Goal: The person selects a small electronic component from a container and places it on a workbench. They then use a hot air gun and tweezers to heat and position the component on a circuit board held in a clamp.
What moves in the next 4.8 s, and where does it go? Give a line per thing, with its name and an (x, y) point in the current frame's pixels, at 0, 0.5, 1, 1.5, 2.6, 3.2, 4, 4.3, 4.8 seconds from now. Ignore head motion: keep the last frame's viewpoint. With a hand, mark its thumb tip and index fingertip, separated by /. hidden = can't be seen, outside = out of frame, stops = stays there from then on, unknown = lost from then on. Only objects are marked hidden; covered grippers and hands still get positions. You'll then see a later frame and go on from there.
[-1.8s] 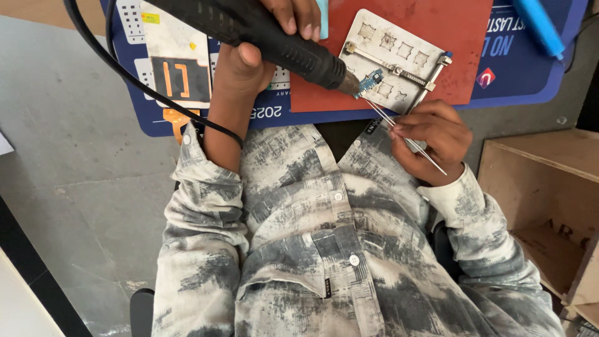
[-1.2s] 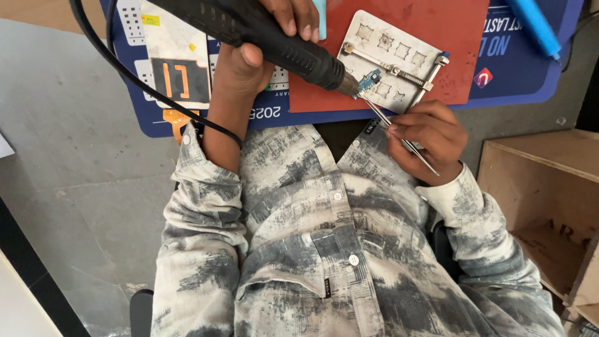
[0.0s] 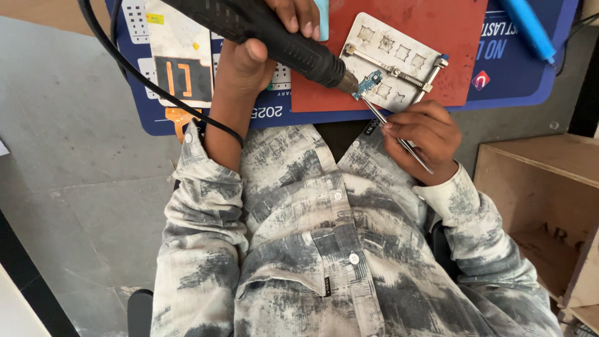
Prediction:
black hot air gun: (262, 32) (261, 32) (238, 42) (219, 54) (218, 63) (219, 62) (222, 62) stops
metal tweezers: (397, 135) (397, 135) (422, 134) outside outside outside outside outside outside
left hand: (252, 63)/(291, 30) (250, 64)/(292, 30) (234, 72)/(271, 42) (204, 83)/(254, 56) (209, 88)/(255, 62) (215, 90)/(258, 64) (217, 90)/(260, 64) stops
right hand: (384, 131)/(391, 129) (383, 130)/(392, 130) (401, 118)/(413, 116) outside outside outside outside outside outside

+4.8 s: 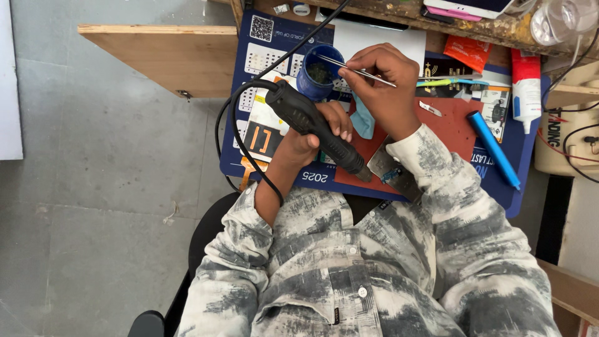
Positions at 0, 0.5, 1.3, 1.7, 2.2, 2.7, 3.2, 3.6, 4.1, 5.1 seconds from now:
right hand: (342, 70)/(352, 67) (346, 72)/(355, 67) (351, 70)/(361, 64) (351, 69)/(359, 64) (354, 67)/(365, 62) (354, 66)/(363, 62) (358, 64)/(366, 60) (364, 64)/(371, 59) (350, 67)/(359, 63) (363, 65)/(369, 61)

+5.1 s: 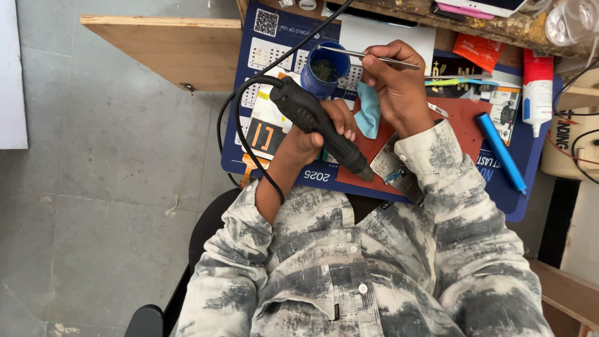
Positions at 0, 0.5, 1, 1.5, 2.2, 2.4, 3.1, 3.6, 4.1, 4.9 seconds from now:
black hot air gun: (317, 124) (317, 123) (319, 120) (318, 117) (318, 110) (319, 110) (327, 117) (328, 118) (328, 119) (332, 121)
metal tweezers: (370, 57) (414, 83) (447, 196) (422, 177) (414, 179) (415, 181) (416, 201) stops
left hand: (320, 142)/(337, 134) (318, 141)/(335, 131) (313, 137)/(334, 127) (311, 130)/(329, 118) (320, 118)/(329, 105) (318, 117)/(329, 106) (322, 127)/(339, 117) (323, 130)/(342, 118) (323, 129)/(341, 119) (331, 134)/(345, 122)
right hand: (370, 60)/(376, 56) (421, 90)/(430, 85) (447, 199)/(456, 196) (414, 179)/(427, 178) (402, 180)/(414, 179) (405, 184)/(416, 183) (407, 204)/(416, 201) stops

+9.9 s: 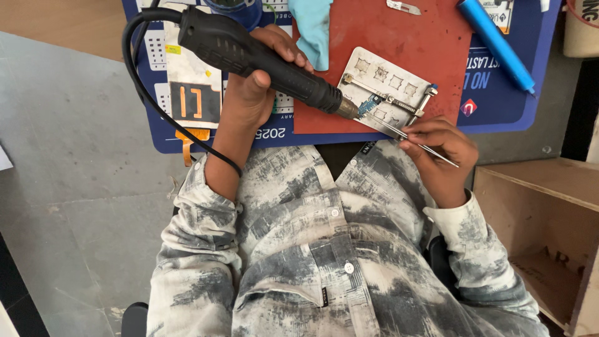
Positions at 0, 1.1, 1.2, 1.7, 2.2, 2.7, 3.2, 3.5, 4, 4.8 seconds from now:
black hot air gun: (264, 62) (266, 63) (266, 63) (266, 64) (264, 64) (266, 63) (237, 51) (262, 52) (276, 33) (275, 67)
metal tweezers: (414, 140) (416, 140) (418, 141) (415, 141) (418, 140) (423, 144) (431, 140) (437, 140) (450, 140) (460, 134)
left hand: (261, 83)/(286, 60) (260, 85)/(287, 61) (260, 85)/(287, 62) (261, 86)/(288, 63) (259, 87)/(286, 62) (255, 84)/(286, 58) (233, 96)/(272, 34) (261, 93)/(288, 9) (291, 56)/(282, 8) (292, 92)/(300, 53)
right hand: (402, 142)/(412, 140) (404, 141)/(414, 139) (404, 141)/(416, 140) (402, 141)/(413, 139) (403, 141)/(414, 139) (405, 143)/(415, 139) (418, 139)/(430, 137) (422, 139)/(435, 136) (436, 138)/(449, 139) (456, 132)/(456, 127)

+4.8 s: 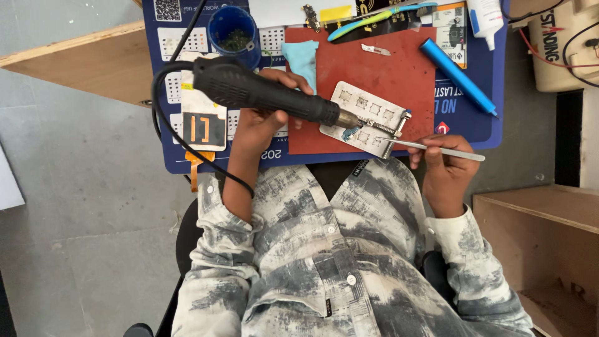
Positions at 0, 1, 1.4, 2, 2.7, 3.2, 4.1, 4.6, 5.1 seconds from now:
metal tweezers: (432, 148) (421, 154) (413, 155) (398, 165) (382, 165) stops
left hand: (284, 114)/(290, 84) (282, 109)/(285, 79) (286, 113)/(288, 81) (290, 112)/(287, 84) (289, 122)/(292, 93) stops
right hand: (429, 147)/(429, 142) (406, 154)/(420, 149) (400, 156)/(413, 150) (386, 160)/(394, 161) (371, 163)/(378, 164) stops

